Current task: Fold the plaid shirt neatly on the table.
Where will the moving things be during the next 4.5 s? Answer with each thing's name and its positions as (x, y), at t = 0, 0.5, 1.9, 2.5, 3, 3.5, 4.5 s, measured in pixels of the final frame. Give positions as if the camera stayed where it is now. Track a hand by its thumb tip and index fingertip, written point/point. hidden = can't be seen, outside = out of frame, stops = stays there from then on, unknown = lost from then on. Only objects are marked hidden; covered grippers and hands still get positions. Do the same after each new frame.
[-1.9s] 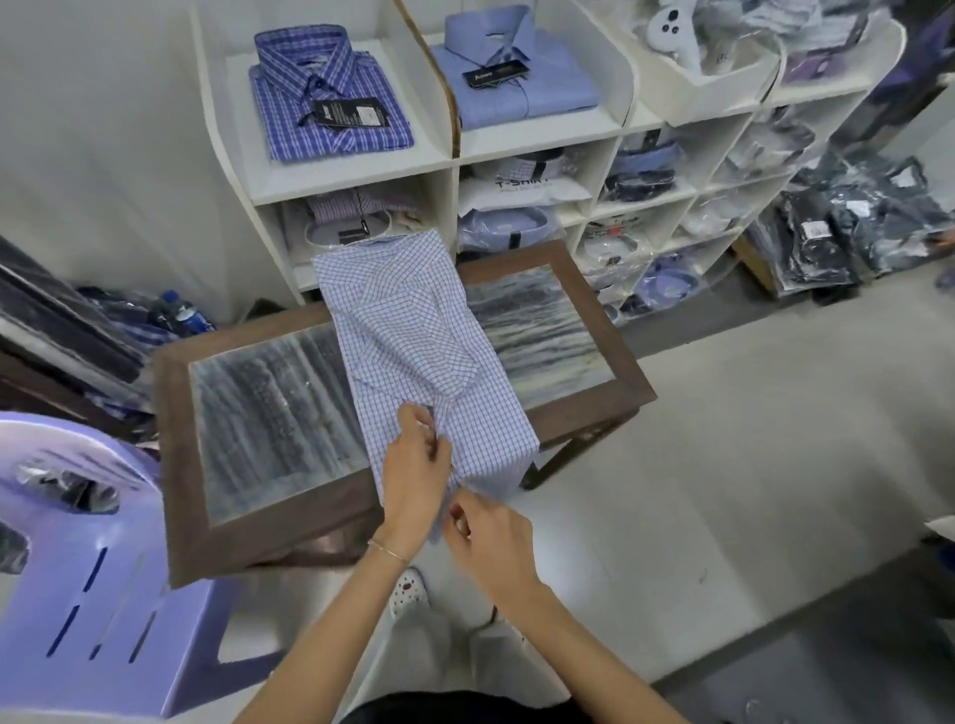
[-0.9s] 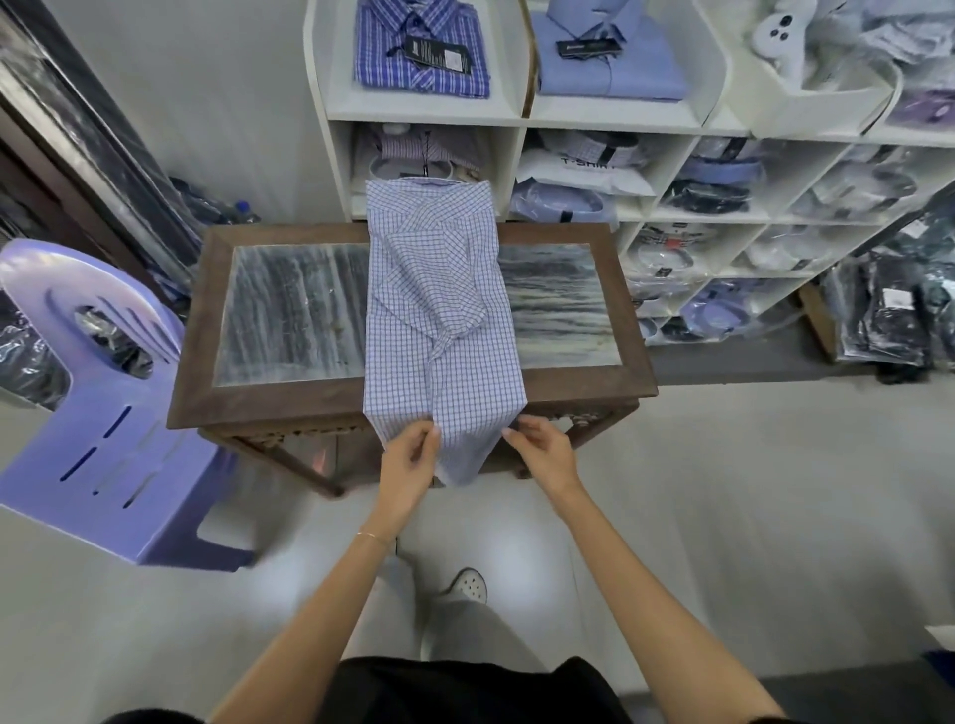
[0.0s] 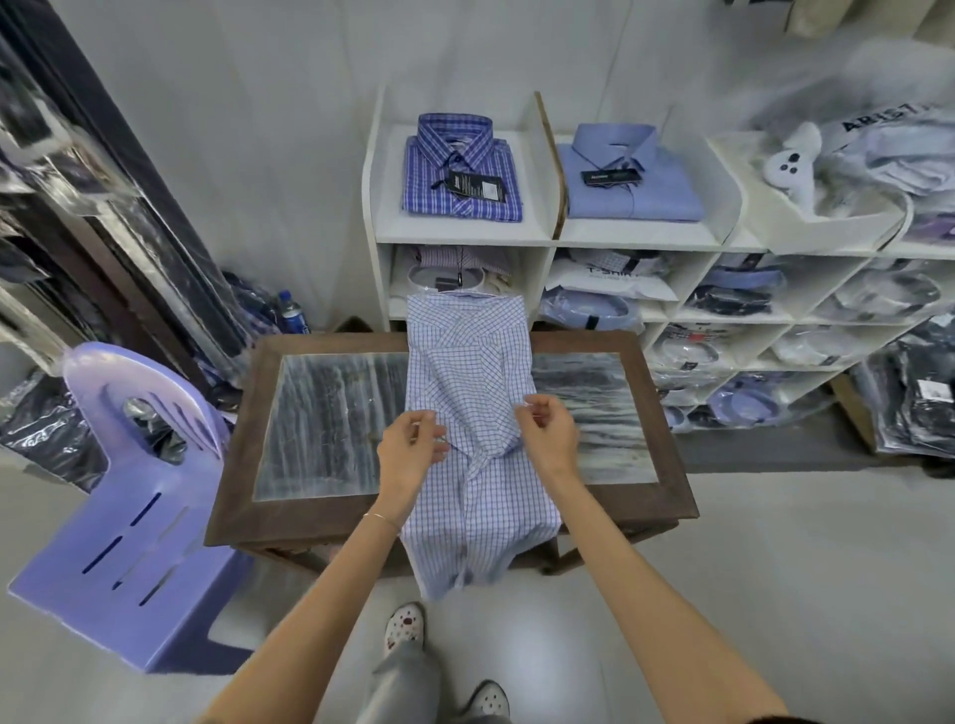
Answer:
light blue checked shirt: (475, 425) (473, 420) (473, 420) (474, 421) (468, 415) (465, 407) (467, 432)
left hand: (428, 412)/(433, 415) (460, 351)/(452, 358) (414, 329)/(412, 337) (410, 303)/(411, 316) (409, 303)/(400, 296) (469, 462)/(467, 425) (444, 613)/(428, 578)
right hand: (518, 407)/(523, 402) (518, 367)/(519, 383) (526, 359)/(533, 371) (511, 324)/(517, 332) (516, 311)/(526, 308) (480, 437)/(487, 413) (510, 592)/(515, 565)

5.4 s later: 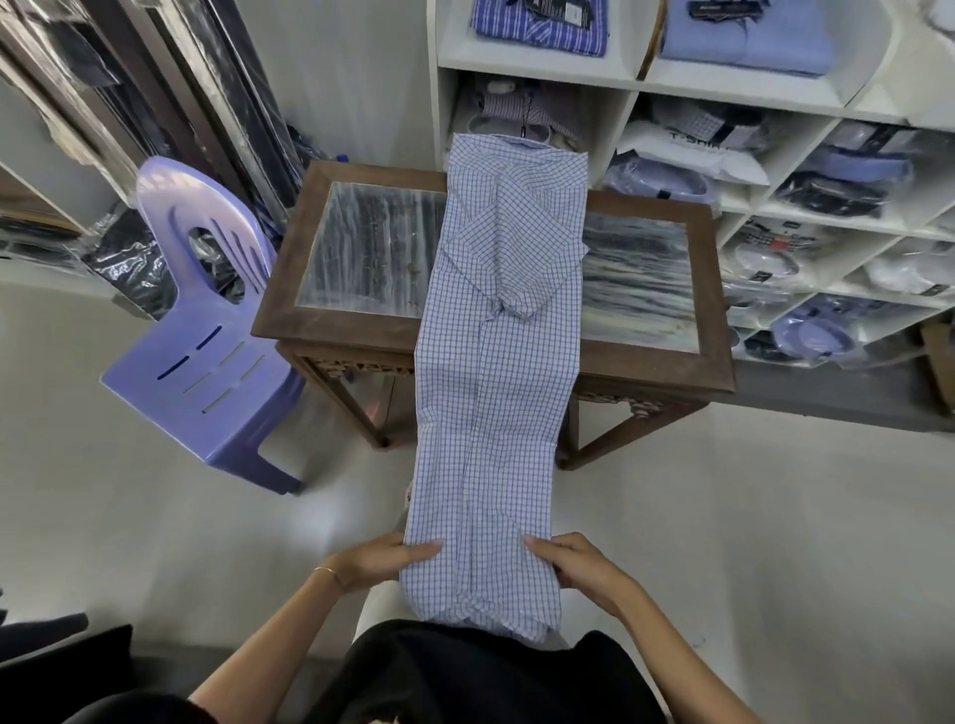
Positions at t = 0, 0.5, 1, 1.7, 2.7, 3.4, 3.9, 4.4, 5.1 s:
light blue checked shirt: (497, 366) (508, 292) (505, 284) (503, 287) (506, 297) (499, 312) (500, 283) (504, 308) (515, 225)
left hand: (446, 541)/(448, 536) (397, 207)/(467, 255) (405, 388)/(407, 384) (432, 394)/(439, 391) (436, 397)/(454, 422) (418, 410)/(407, 411) (425, 371)/(419, 348) (438, 374)/(453, 341) (469, 154)/(470, 178)
right hand: (525, 540)/(516, 559) (616, 267)/(568, 291) (589, 375)/(585, 380) (555, 401)/(544, 404) (560, 419)/(547, 421) (557, 435)/(563, 438) (531, 380)/(538, 339) (546, 380)/(535, 355) (590, 171)/(585, 204)

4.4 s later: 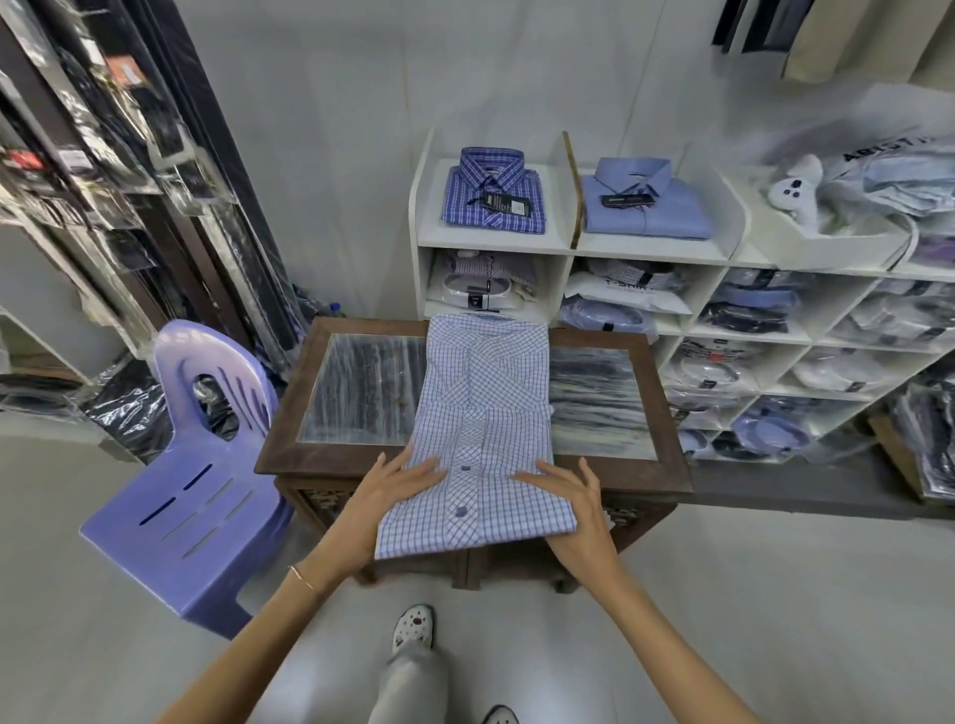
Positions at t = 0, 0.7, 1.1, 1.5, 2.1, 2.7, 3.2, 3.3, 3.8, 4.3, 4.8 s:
light blue checked shirt: (482, 433) (487, 362) (489, 355) (487, 348) (486, 375) (491, 379) (490, 378) (487, 382) (479, 385) (510, 389) (609, 355)
left hand: (428, 497)/(439, 464) (445, 312)/(448, 329) (449, 308)/(447, 330) (436, 326)/(435, 341) (433, 364)/(432, 378) (432, 364)/(428, 375) (515, 340)/(543, 338) (531, 353)/(569, 355) (522, 381)/(551, 380) (562, 374)/(578, 368) (630, 276)/(645, 291)
right hand: (522, 494)/(512, 472) (541, 320)/(540, 344) (535, 324)/(532, 344) (535, 325)/(533, 338) (539, 360)/(533, 376) (542, 365)/(544, 393) (536, 381)/(555, 392) (535, 387)/(557, 397) (523, 403)/(551, 400) (563, 406)/(582, 419) (648, 320)/(652, 326)

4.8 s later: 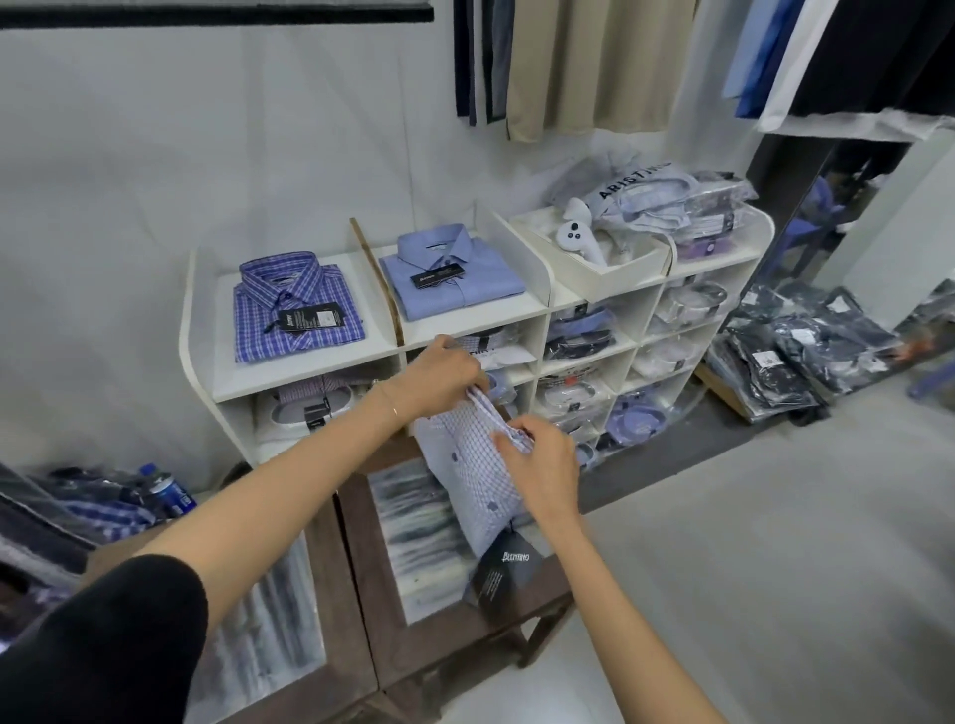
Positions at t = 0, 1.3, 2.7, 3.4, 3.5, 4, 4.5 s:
light blue checked shirt: (475, 466) (389, 517) (390, 516) (395, 519) (398, 531) (398, 533) (393, 522)
left hand: (464, 381)/(484, 389) (435, 546)/(439, 531) (337, 587)/(327, 585) (337, 579)/(333, 589) (339, 595)/(334, 602) (309, 516)/(324, 526) (302, 492)/(316, 499)
right hand: (497, 431)/(504, 434) (442, 546)/(447, 519) (344, 567)/(357, 553) (466, 530)/(473, 529) (468, 544)/(475, 543) (465, 490)/(464, 492) (424, 441)/(416, 452)

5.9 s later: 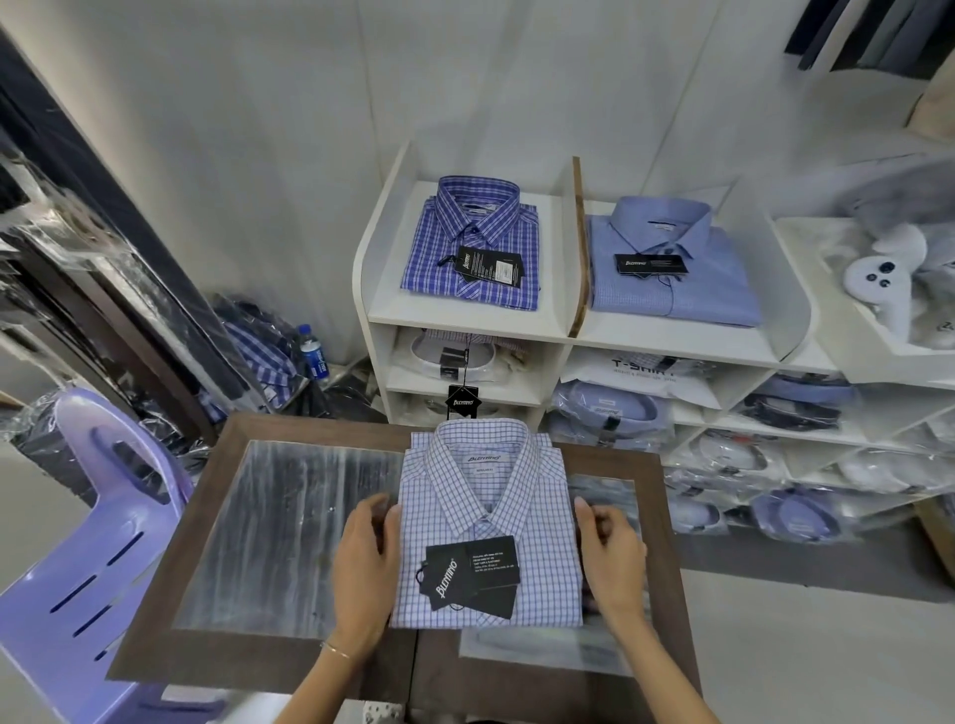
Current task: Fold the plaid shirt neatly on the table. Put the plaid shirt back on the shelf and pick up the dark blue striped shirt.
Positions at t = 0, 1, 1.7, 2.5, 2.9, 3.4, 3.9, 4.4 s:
light blue checked shirt: (486, 525) (484, 527) (482, 533) (665, 397) (730, 255) (688, 238) (676, 247) (681, 238)
left hand: (396, 511)/(390, 500) (416, 521)/(432, 505) (409, 518)/(427, 497) (591, 376)/(602, 360) (655, 242)/(667, 232) (632, 221)/(635, 214) (618, 239)/(618, 229) (675, 307)/(689, 310)
right hand: (577, 504)/(578, 520) (557, 524)/(549, 516) (563, 534)/(554, 520) (748, 406)/(731, 396) (801, 272)/(787, 255) (745, 244)/(736, 232) (735, 262)/(722, 248) (742, 304)/(741, 296)

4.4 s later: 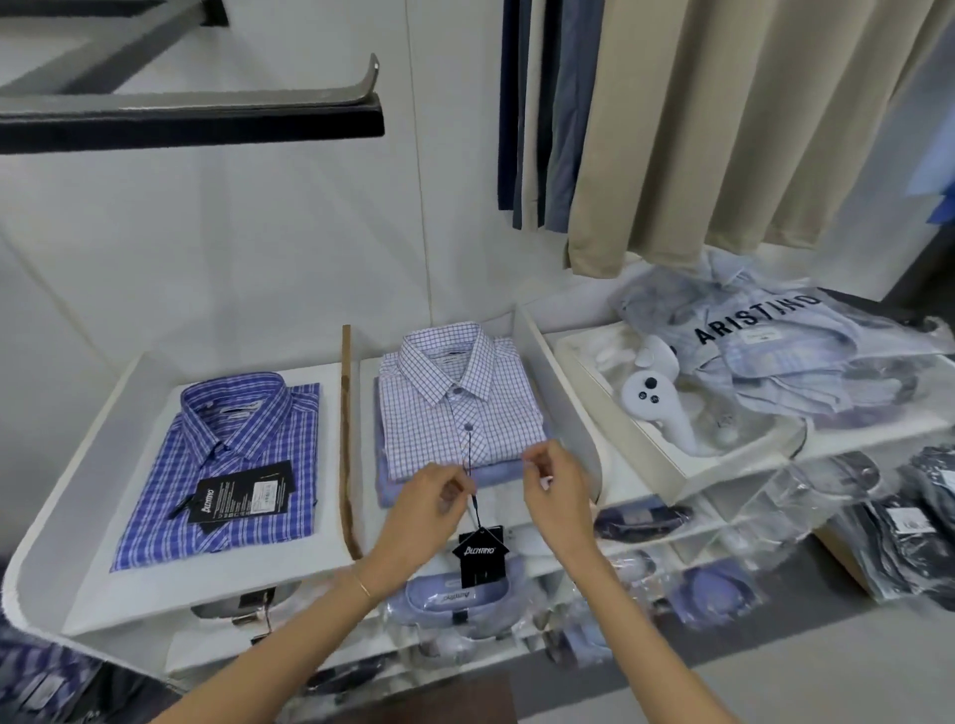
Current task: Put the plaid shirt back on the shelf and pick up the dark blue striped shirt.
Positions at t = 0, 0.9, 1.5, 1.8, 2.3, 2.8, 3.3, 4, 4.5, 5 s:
dark blue striped shirt: (227, 470) (227, 470) (227, 470) (227, 470) (227, 470) (227, 470) (230, 469) (206, 569) outside outside
left hand: (462, 490)/(474, 493) (475, 540)/(465, 532) (447, 422)/(444, 421) (443, 446)/(445, 426) (447, 455)/(450, 413) (214, 445)/(218, 414) (135, 527)/(144, 512) (92, 637)/(85, 609) outside outside
right hand: (529, 466)/(522, 461) (513, 529)/(504, 535) (500, 413)/(508, 391) (485, 427)/(493, 404) (482, 424)/(477, 406) (311, 421)/(316, 398) (268, 491)/(300, 469) (256, 585)/(289, 554) outside outside

